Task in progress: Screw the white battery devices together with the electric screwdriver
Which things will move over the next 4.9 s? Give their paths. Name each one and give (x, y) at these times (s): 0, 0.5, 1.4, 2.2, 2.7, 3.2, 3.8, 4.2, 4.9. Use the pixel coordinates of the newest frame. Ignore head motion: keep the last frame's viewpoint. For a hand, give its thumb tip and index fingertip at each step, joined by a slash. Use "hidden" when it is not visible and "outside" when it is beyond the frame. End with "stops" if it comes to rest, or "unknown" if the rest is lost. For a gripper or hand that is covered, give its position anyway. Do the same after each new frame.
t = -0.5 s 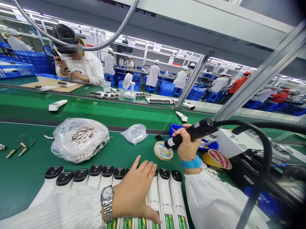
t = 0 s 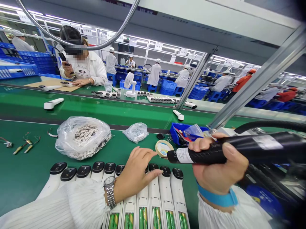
black electric screwdriver: (229, 149) (259, 178) (202, 187) (187, 180) (198, 133) (234, 156) (295, 227) hidden (200, 193)
left hand: (163, 173)/(159, 155) (161, 172)/(163, 171) (161, 223)/(159, 164) (160, 218)/(159, 165) (163, 222)/(157, 163) (165, 183)/(158, 159) (159, 183)/(157, 181) (153, 186)/(155, 185) unknown
right hand: (223, 141)/(215, 136) (250, 167)/(232, 155) (177, 188)/(174, 171) (169, 185)/(169, 175) (186, 126)/(190, 125) (223, 146)/(218, 140) unknown

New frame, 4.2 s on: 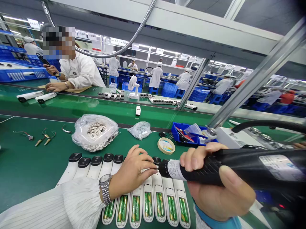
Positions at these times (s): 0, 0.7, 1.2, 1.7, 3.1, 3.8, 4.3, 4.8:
black electric screwdriver: (234, 169) (194, 166) (183, 167) (213, 134) (220, 164) (209, 162) (173, 162) (163, 161)
right hand: (226, 160)/(211, 148) (174, 166)/(173, 156) (162, 171)/(161, 166) (198, 129)/(198, 128) (215, 159)/(202, 150) (194, 159)/(188, 149) (155, 164)/(155, 155) (143, 167)/(148, 173)

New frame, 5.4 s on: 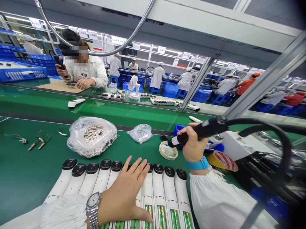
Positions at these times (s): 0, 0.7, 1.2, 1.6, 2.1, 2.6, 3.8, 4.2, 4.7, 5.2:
black electric screwdriver: (197, 133) (220, 141) (233, 184) (235, 198) (237, 205) (238, 205) (172, 189) (198, 186) (193, 135) (216, 179)
left hand: (154, 222)/(151, 165) (155, 202)/(150, 163) (147, 176)/(149, 176) (143, 183)/(145, 184) (142, 184)/(146, 185) (143, 187)/(146, 189) outside/(142, 170) outside/(142, 170) outside/(141, 170) (139, 189)/(140, 169)
right hand: (188, 126)/(190, 125) (210, 134)/(209, 131) (229, 176)/(212, 159) (231, 192)/(210, 168) (250, 203)/(219, 174) (248, 196)/(218, 172) (143, 196)/(144, 188) (169, 188)/(168, 170) (183, 129)/(185, 128) (235, 176)/(214, 157)

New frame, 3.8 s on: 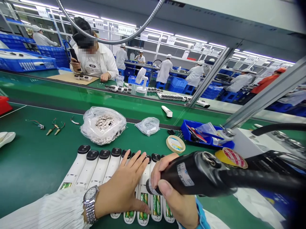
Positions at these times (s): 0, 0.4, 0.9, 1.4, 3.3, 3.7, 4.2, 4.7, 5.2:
black electric screwdriver: (189, 175) (218, 172) (206, 129) (238, 167) (166, 169) (238, 133) (197, 125) (238, 173) (208, 185)
left hand: (152, 215)/(151, 160) (152, 216)/(151, 159) (155, 213)/(150, 160) (150, 175)/(150, 158) (148, 205)/(151, 159) (148, 208)/(148, 161) (149, 207)/(147, 161) (148, 178)/(146, 162) (134, 179)/(137, 180)
right hand: (160, 179)/(159, 173) (187, 173)/(184, 157) (195, 122)/(197, 122) (263, 164)/(237, 147) (137, 179)/(138, 175) (216, 125)/(217, 122) (189, 118)/(193, 118) (258, 168)/(228, 151) (213, 180)/(192, 155)

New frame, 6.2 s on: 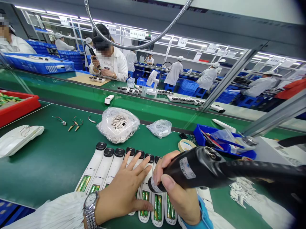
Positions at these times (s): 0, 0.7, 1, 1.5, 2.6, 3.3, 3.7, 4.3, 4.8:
black electric screwdriver: (186, 170) (248, 136) (219, 131) (258, 159) (249, 180) (199, 166) (174, 161) (163, 160) (209, 186)
right hand: (162, 175)/(161, 173) (232, 126)/(233, 124) (209, 123)/(211, 124) (258, 146)/(240, 141) (237, 170)/(219, 155) (173, 167)/(172, 154) (149, 166)/(150, 163) (143, 164)/(147, 160) (185, 186)/(178, 162)

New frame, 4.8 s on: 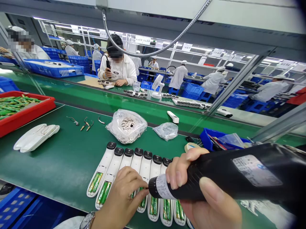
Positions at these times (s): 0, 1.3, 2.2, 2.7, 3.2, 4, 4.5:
black electric screwdriver: (225, 176) (171, 156) (227, 138) (226, 135) (250, 142) (223, 164) (191, 157)
left hand: (147, 187)/(149, 188) (146, 201)/(144, 196) unknown
right hand: (203, 175)/(194, 158) (150, 163)/(159, 165) (219, 128)/(220, 129) (216, 127)/(216, 128) (237, 131)/(232, 131) (216, 160)/(201, 146) (169, 158)/(169, 147)

